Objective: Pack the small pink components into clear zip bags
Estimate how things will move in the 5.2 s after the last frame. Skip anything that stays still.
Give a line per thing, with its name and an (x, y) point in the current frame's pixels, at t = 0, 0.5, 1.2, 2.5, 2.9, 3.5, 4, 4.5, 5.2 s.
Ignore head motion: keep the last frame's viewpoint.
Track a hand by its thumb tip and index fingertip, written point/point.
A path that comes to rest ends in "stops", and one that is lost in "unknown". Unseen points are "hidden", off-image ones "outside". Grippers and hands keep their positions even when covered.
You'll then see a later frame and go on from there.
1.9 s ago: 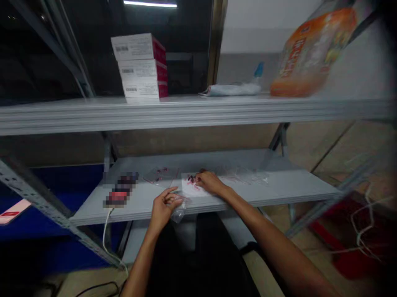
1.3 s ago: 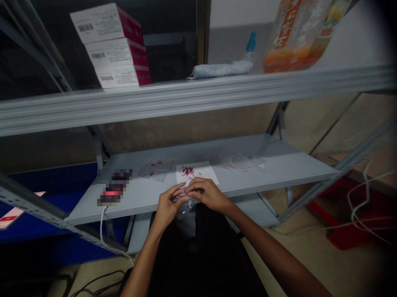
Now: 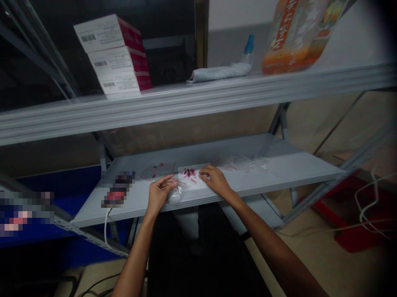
clear zip bag: (177, 190) (179, 194) (185, 194) (185, 198) (184, 198) (185, 198) (185, 198) (184, 199) (183, 193)
left hand: (178, 183)/(175, 175) (182, 188)/(178, 180) (183, 186)/(181, 178) (186, 189)/(184, 182) (187, 189)/(184, 182) (187, 189)/(185, 181) (186, 189)/(184, 181) (186, 190)/(185, 181) (181, 186)/(177, 178)
right hand: (201, 175)/(199, 174) (199, 177)/(196, 175) (204, 175)/(199, 174) (196, 180)/(196, 179) (193, 185)/(192, 184) (195, 182)/(193, 180) (195, 181)/(193, 182) (192, 185)/(190, 182) (187, 187)/(189, 185)

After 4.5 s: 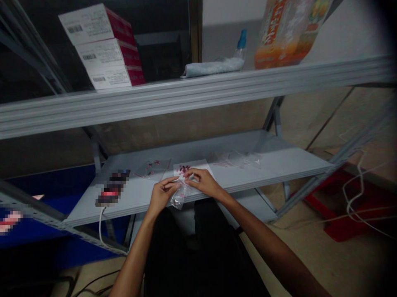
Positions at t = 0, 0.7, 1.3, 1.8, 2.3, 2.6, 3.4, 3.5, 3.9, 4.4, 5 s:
clear zip bag: (179, 196) (178, 190) (179, 183) (180, 191) (181, 193) (181, 193) (183, 193) (184, 195) (161, 175) (151, 176) hidden
clear zip bag: hidden hidden hidden hidden hidden hidden hidden hidden hidden (215, 158) (169, 180)
left hand: (181, 187)/(180, 179) (175, 183)/(172, 176) (183, 196)/(177, 173) (175, 183)/(175, 183) (176, 184)/(174, 185) (176, 185)/(177, 186) (179, 186)/(177, 185) (179, 187)/(178, 188) (152, 176)/(150, 171) (156, 179)/(156, 175) (170, 185)/(165, 176)
right hand: (187, 182)/(185, 179) (182, 184)/(184, 181) (189, 176)/(190, 177) (187, 181)/(187, 182) (185, 183)/(186, 186) (185, 183)/(187, 187) (184, 183)/(185, 186) (183, 185)/(185, 189) (197, 168)/(195, 171) (224, 158)/(219, 155) (187, 176)/(183, 174)

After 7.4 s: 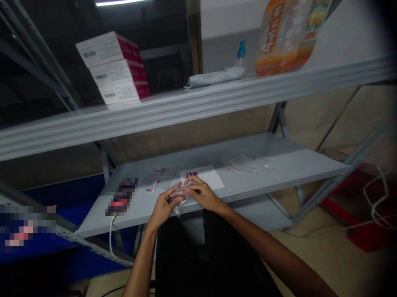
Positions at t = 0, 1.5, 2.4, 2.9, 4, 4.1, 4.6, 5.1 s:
right hand: (186, 191)/(181, 192) (195, 185)/(194, 183) (195, 180)/(191, 179) (195, 184)/(191, 183) (196, 187)/(188, 185) (196, 186)/(189, 185) (196, 184)/(193, 184) (190, 190)/(186, 186)

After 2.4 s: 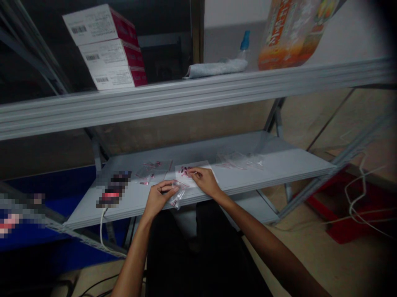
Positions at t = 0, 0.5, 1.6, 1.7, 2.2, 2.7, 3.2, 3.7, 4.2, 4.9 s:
right hand: (189, 175)/(185, 173) (188, 178)/(185, 177) (190, 181)/(182, 179) (189, 181)/(182, 179) (190, 178)/(187, 179) (183, 184)/(180, 180) (190, 180)/(186, 178) (188, 181)/(183, 174) (190, 180)/(184, 180) (187, 182)/(182, 182)

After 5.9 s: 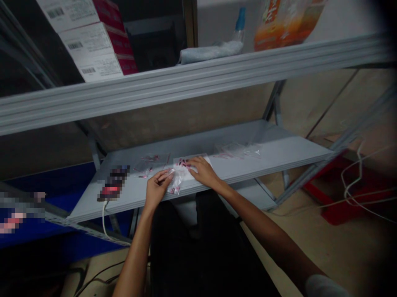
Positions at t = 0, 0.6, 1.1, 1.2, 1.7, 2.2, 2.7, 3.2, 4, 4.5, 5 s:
clear zip bag: (176, 181) (174, 180) (175, 182) (173, 183) (173, 183) (173, 184) (172, 185) (173, 187) (177, 187) (178, 190) (179, 191)
left hand: (174, 177)/(171, 172) (168, 177)/(164, 173) (171, 179)/(167, 173) (170, 179)/(166, 173) (169, 180)/(166, 175) (169, 180)/(166, 175) (168, 179)/(168, 176) (170, 179)/(169, 177) (170, 179)/(170, 179) (174, 182)/(173, 181) (175, 183)/(175, 182)
right hand: (189, 170)/(184, 165) (192, 168)/(187, 168) (185, 145)/(182, 142) (178, 143)/(177, 141) (192, 151)/(189, 153) (184, 158)/(182, 156) (176, 175)/(177, 178) (179, 178)/(180, 181) (182, 176)/(184, 176) (180, 179)/(182, 181) (179, 180)/(180, 181)

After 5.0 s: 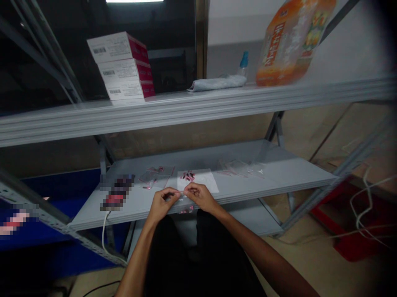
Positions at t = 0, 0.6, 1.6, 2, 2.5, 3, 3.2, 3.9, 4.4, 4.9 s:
clear zip bag: (184, 204) (181, 201) (163, 195) (150, 180) (148, 185) stops
clear zip bag: hidden hidden (229, 168) (228, 166) (182, 200) (174, 194) (174, 195) (174, 196) (177, 200) (178, 200)
left hand: (180, 195)/(180, 194) (178, 193)/(177, 194) (165, 189)/(161, 179) (159, 175)/(155, 170) (185, 194)/(180, 183) (176, 187)/(173, 178) (178, 187)/(174, 179) (178, 190)/(174, 180) (180, 193)/(179, 184) (180, 193)/(180, 188)
right hand: (184, 192)/(185, 194) (185, 192)/(185, 194) (229, 169)/(226, 168) (234, 163)/(230, 160) (198, 181)/(195, 179) (196, 172)/(190, 168) (192, 168)/(188, 168) (191, 171)/(188, 172) (183, 189)/(181, 187) (183, 192)/(179, 184)

